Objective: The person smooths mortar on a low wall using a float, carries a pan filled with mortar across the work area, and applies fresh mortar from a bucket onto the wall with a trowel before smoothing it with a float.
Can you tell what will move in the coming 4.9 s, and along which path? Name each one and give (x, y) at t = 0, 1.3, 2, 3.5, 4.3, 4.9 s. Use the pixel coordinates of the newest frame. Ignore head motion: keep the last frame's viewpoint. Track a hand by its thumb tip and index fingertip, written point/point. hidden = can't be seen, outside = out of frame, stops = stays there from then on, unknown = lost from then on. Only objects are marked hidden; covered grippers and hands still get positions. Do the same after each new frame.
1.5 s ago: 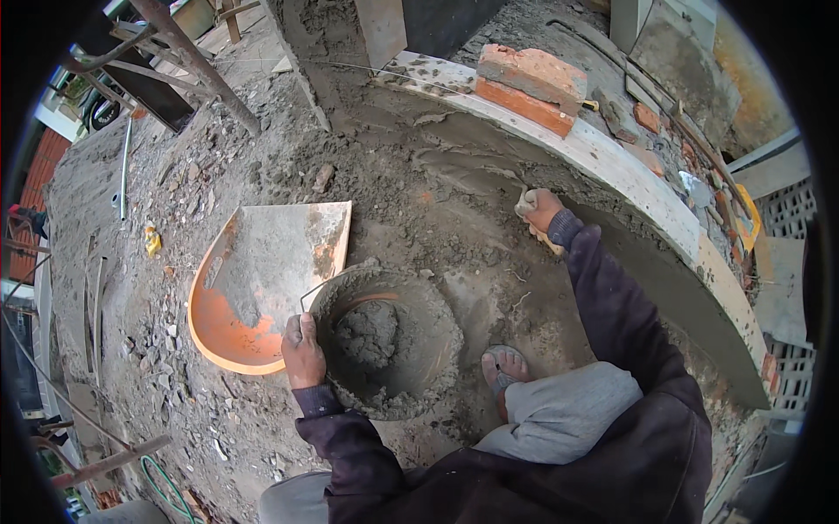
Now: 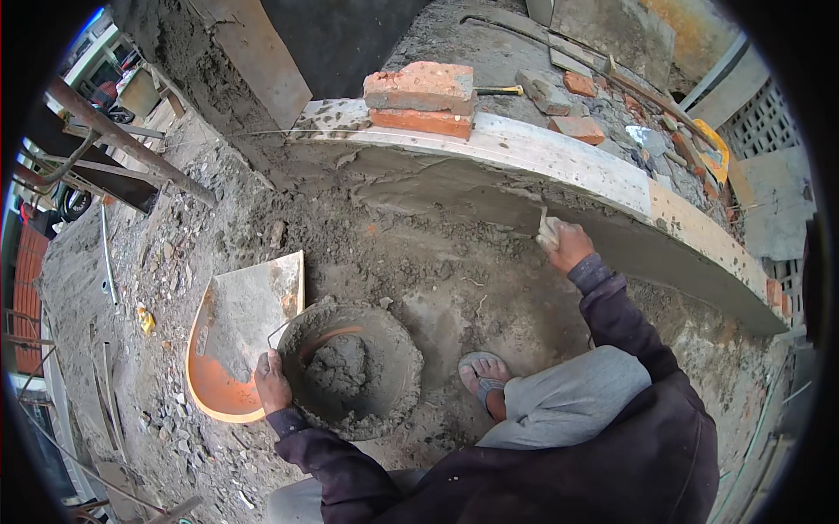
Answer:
trowel with wooden handle: (545, 228) (562, 271) (485, 237) (392, 264) (448, 243) (371, 219)
left hand: (269, 349)/(275, 362) (273, 367)/(273, 365) (273, 363)/(278, 370) (271, 376)/(279, 381) (271, 377)/(283, 383) (271, 380)/(282, 390)
right hand: (545, 239)/(552, 223) (564, 285)/(568, 270) (490, 253)/(495, 246) (389, 267)/(394, 271) (461, 256)/(451, 239) (369, 232)/(371, 219)

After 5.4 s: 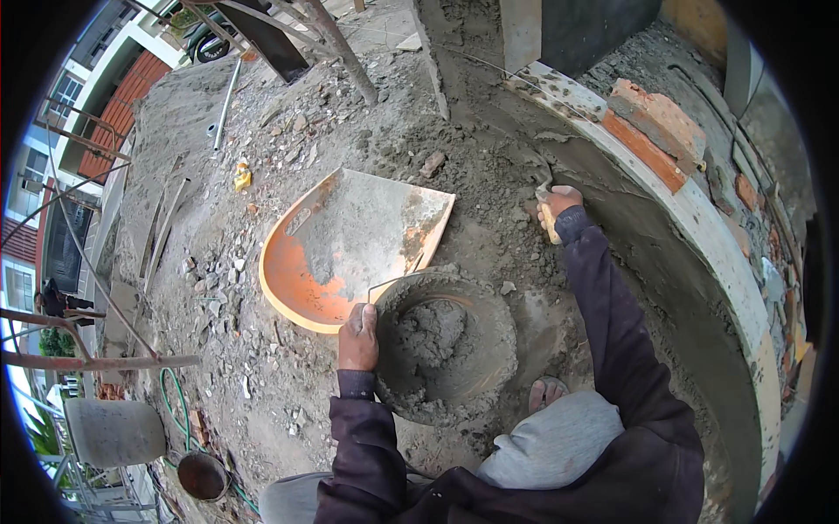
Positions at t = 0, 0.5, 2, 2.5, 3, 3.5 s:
trowel with wooden handle: (544, 194) (583, 234) (613, 251) (563, 310) (518, 325) (456, 343)
mortar bucket with wire handle: (442, 346) (432, 343) (439, 349) (431, 351) (423, 299) (425, 346)
left hand: (369, 306)/(370, 312) (365, 299)/(370, 306) (360, 298)/(365, 301) (354, 309)/(356, 313) (375, 307)/(365, 301) (353, 308)/(352, 306)
right hand: (542, 194)/(554, 189) (576, 242)/(580, 240) (610, 256)/(610, 263) (559, 324)/(565, 319) (525, 335)/(522, 311) (579, 327)/(582, 308)

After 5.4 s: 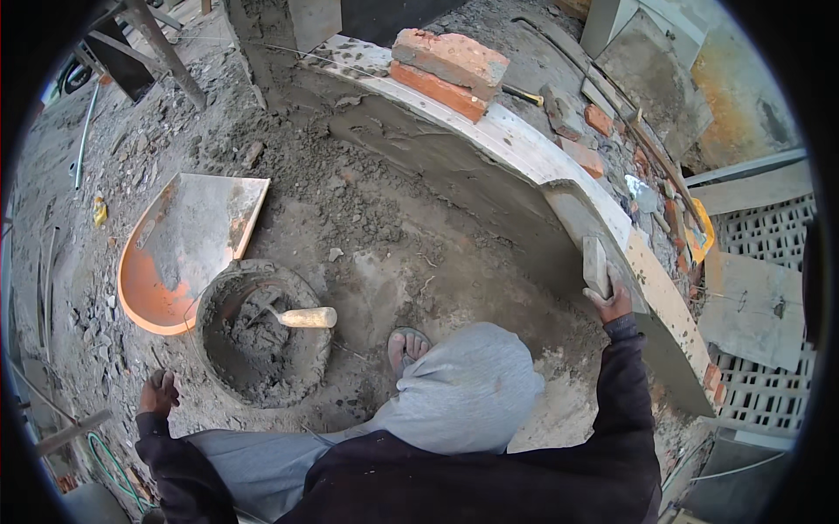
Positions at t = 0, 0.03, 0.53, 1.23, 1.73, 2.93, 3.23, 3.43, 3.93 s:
long plastering float: (594, 258) (593, 258) (470, 165) (482, 194) (406, 153) (317, 133) (404, 180) (510, 238) (531, 204)
left hand: (170, 369)/(171, 385) (169, 373)/(171, 388) (182, 452)/(180, 452) (186, 440)/(183, 429) (195, 477)/(193, 473) (203, 461)/(197, 443) (202, 449)/(196, 429) (195, 434)/(189, 410) (191, 433)/(185, 413)
right hand: (588, 290)/(608, 264) (586, 290)/(605, 264) (475, 210)/(494, 175) (487, 225)/(502, 192) (424, 187)/(441, 153) (354, 147)/(366, 122) (419, 201)/(428, 172) (513, 264)/(520, 235) (544, 245)/(552, 208)

